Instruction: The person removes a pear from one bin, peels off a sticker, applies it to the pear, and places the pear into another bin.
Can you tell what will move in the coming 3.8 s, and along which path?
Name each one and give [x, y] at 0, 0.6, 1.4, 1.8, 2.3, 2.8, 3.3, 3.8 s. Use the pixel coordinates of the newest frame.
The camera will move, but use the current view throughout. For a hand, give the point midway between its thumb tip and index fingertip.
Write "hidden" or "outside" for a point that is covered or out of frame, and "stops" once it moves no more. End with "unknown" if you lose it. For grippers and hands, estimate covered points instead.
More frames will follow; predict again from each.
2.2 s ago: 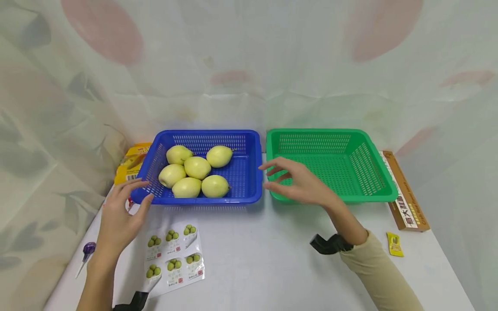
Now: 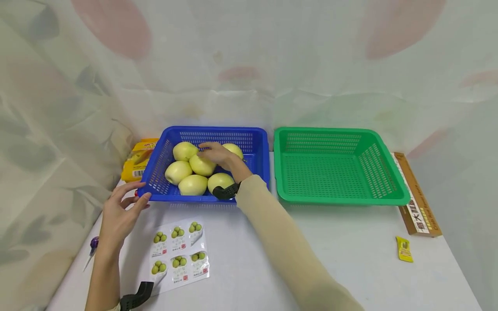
yellow-green pear: [185, 152] [186, 152] [196, 150] [201, 152] [197, 153] [197, 154] [199, 154] [204, 140]
right hand: [191, 150] [192, 152] [196, 141] [198, 141] [185, 148] [186, 151] [188, 148] [193, 133]

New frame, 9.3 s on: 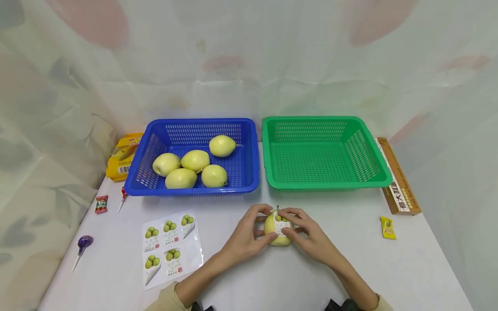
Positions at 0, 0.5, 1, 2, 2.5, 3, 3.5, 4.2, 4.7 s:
yellow-green pear: [278, 228] [278, 229] [277, 229] [276, 230] [279, 227] [292, 148] [284, 150] stops
white pear-print sticker: [282, 224] [282, 223] [280, 224] [279, 225] [283, 223] [295, 140] [286, 144] stops
left hand: [270, 225] [273, 226] [272, 223] [273, 222] [264, 211] [268, 196] [269, 196] [268, 195] [262, 202]
right hand: [275, 222] [280, 230] [276, 224] [278, 226] [271, 227] [284, 146] [275, 146] [274, 144] [277, 128]

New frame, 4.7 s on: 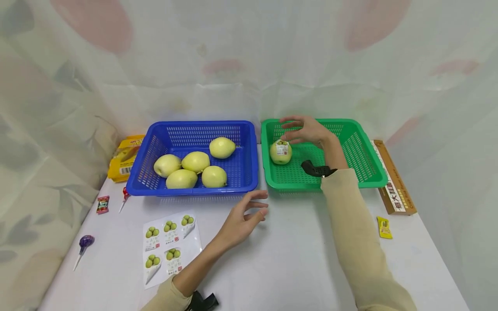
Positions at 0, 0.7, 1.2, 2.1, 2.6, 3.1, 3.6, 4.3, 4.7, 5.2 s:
yellow-green pear: [214, 177] [214, 177] [213, 177] [236, 176] [262, 234] [264, 244] [266, 236] stops
left hand: [262, 202] [216, 203] [214, 202] [213, 203] [226, 216] [242, 231] [246, 235] [158, 236] [157, 239] [170, 239]
right hand: [276, 130] [208, 163] [199, 176] [225, 175] [253, 231] [259, 239] [258, 230] [255, 225] [185, 226] [179, 218]

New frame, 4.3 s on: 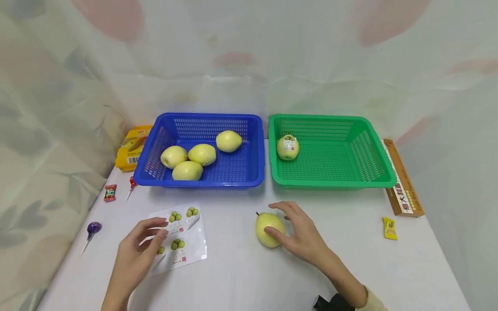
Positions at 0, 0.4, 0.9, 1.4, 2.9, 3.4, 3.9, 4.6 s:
white pear-print sticker: [193, 218] [193, 218] [194, 218] [195, 221] [274, 229] [274, 225] [276, 224] [271, 222]
left hand: [164, 227] [162, 230] [175, 230] [177, 232] [260, 229] [263, 226] [264, 224] [268, 223]
right hand: [259, 221] [190, 218] [184, 210] [186, 211] [268, 230] [266, 229] [268, 223] [271, 229]

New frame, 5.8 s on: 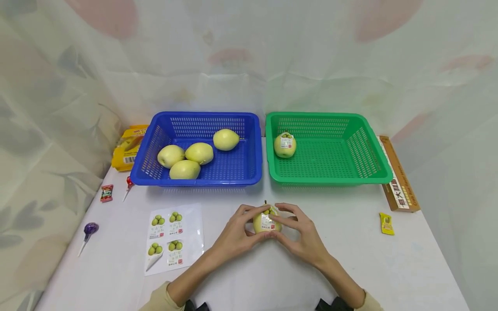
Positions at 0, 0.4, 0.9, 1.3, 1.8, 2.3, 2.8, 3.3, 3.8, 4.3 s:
yellow-green pear: [267, 222] [266, 221] [266, 224] [266, 224] [267, 224] [265, 225] [270, 224] [313, 147] [310, 146] [307, 145]
white pear-print sticker: [268, 220] [269, 219] [269, 222] [267, 220] [270, 222] [267, 223] [274, 220] [320, 143] [312, 140] [309, 140]
left hand: [266, 222] [265, 221] [264, 221] [262, 219] [263, 219] [259, 215] [253, 210] [268, 194] stops
right hand: [265, 226] [266, 225] [266, 224] [265, 225] [269, 218] [265, 216] [260, 224] [307, 147] [301, 142] [296, 142]

